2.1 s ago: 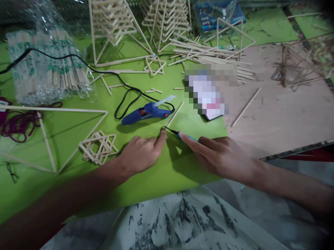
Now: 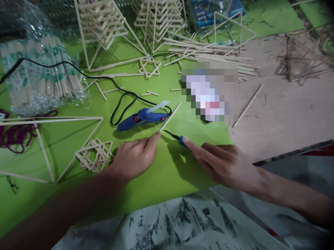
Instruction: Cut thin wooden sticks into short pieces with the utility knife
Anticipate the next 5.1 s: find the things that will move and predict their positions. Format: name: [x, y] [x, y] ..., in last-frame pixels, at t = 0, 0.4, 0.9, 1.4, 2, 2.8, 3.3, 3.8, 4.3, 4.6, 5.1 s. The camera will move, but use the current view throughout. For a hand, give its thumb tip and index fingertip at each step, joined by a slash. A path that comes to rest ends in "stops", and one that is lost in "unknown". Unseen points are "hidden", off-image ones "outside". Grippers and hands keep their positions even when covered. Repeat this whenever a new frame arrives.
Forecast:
blue and black utility knife: [185, 142] [185, 142] [183, 141] [180, 140] [181, 138] [181, 138] [179, 137] [184, 144] [178, 140] stops
thin wooden stick: [170, 117] [170, 118] [168, 116] [166, 116] [166, 115] [165, 115] [163, 115] [171, 122] [168, 119] [167, 116] [167, 116]
left hand: [150, 143]/[159, 134] [151, 144]/[159, 134] [150, 143]/[159, 132] [150, 143]/[158, 131] [151, 143]/[158, 131] [149, 145]/[157, 133] [144, 145]/[153, 131] [151, 149]/[160, 136] [147, 148]/[160, 133] stops
right hand: [200, 157]/[187, 141] [199, 156]/[186, 140] [197, 155]/[184, 140] [195, 154]/[181, 139] [195, 151]/[181, 135] [196, 149]/[181, 135] [194, 150]/[179, 135] [200, 154]/[178, 142] [191, 153]/[177, 137] stops

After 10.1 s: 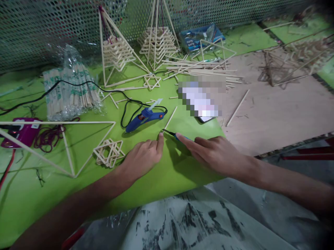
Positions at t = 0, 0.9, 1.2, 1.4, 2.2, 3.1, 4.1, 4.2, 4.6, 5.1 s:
left hand: [150, 148]/[162, 136] [150, 148]/[163, 136] [150, 147]/[162, 135] [150, 147]/[162, 135] [152, 148]/[161, 137] [152, 140]/[162, 129] [154, 137]/[155, 135] [155, 137]/[155, 132] [152, 138]/[155, 130] [151, 138]/[154, 129]
right hand: [194, 149]/[180, 135] [196, 149]/[180, 136] [196, 148]/[180, 135] [196, 146]/[178, 134] [192, 147]/[178, 134] [189, 144]/[177, 128] [190, 146]/[177, 130] [189, 146]/[177, 129] [189, 147]/[177, 130] [186, 147]/[174, 130]

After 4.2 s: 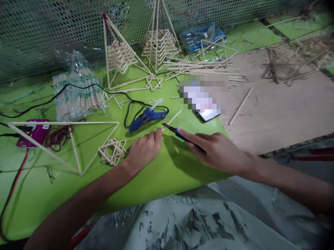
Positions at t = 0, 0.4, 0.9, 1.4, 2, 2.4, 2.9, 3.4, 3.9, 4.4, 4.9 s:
blue and black utility knife: [183, 137] [182, 137] [180, 137] [179, 137] [178, 134] [177, 133] [178, 133] [182, 139] [182, 138] [182, 138] [178, 134]
right hand: [191, 144]/[178, 128] [191, 145]/[178, 129] [188, 146]/[175, 129] [189, 142]/[174, 127] [188, 138]/[170, 126] [187, 135]/[171, 128] [187, 136]/[170, 126] [190, 147]/[178, 131] [190, 146]/[178, 130] [195, 149]/[182, 132] [186, 140]/[173, 126]

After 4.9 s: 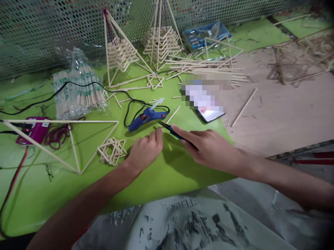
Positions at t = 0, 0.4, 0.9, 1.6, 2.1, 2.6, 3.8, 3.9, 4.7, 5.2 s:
blue and black utility knife: [178, 135] [182, 138] [184, 140] [179, 134] [181, 137] [182, 137] [178, 138] [178, 138] [171, 135] [176, 138]
thin wooden stick: [172, 117] [173, 120] [173, 121] [174, 119] [172, 119] [172, 120] [168, 117] stops
right hand: [186, 142]/[173, 126] [191, 147]/[178, 130] [195, 150]/[182, 132] [188, 140]/[173, 125] [190, 145]/[177, 128] [191, 145]/[177, 129] [191, 147]/[174, 130] [189, 146]/[173, 129] [181, 143]/[168, 126] [187, 149]/[174, 132]

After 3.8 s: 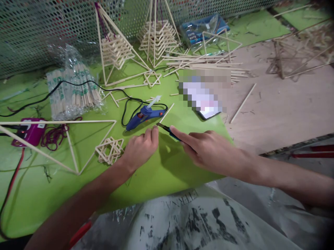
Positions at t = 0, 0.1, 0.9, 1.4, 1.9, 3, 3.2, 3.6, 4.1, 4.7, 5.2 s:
blue and black utility knife: [176, 136] [176, 136] [169, 133] [175, 136] [173, 134] [175, 136] [172, 135] [167, 132] [172, 133] [172, 134] [169, 131]
left hand: [152, 134]/[154, 129] [151, 134]/[154, 130] [151, 132]/[151, 129] [152, 131]/[151, 129] [152, 130]/[151, 129] [152, 130]/[152, 129] [152, 130]/[152, 129] [153, 129]/[152, 129] [157, 129]/[156, 128] [155, 127]/[154, 127] [154, 128]/[154, 128]
right hand: [189, 145]/[172, 128] [188, 143]/[171, 127] [180, 141]/[166, 125] [186, 147]/[172, 130] [184, 144]/[168, 127] [184, 145]/[172, 128] [183, 145]/[169, 128] [177, 141]/[164, 124] [184, 146]/[171, 128] [182, 145]/[170, 127] [178, 137]/[164, 121]

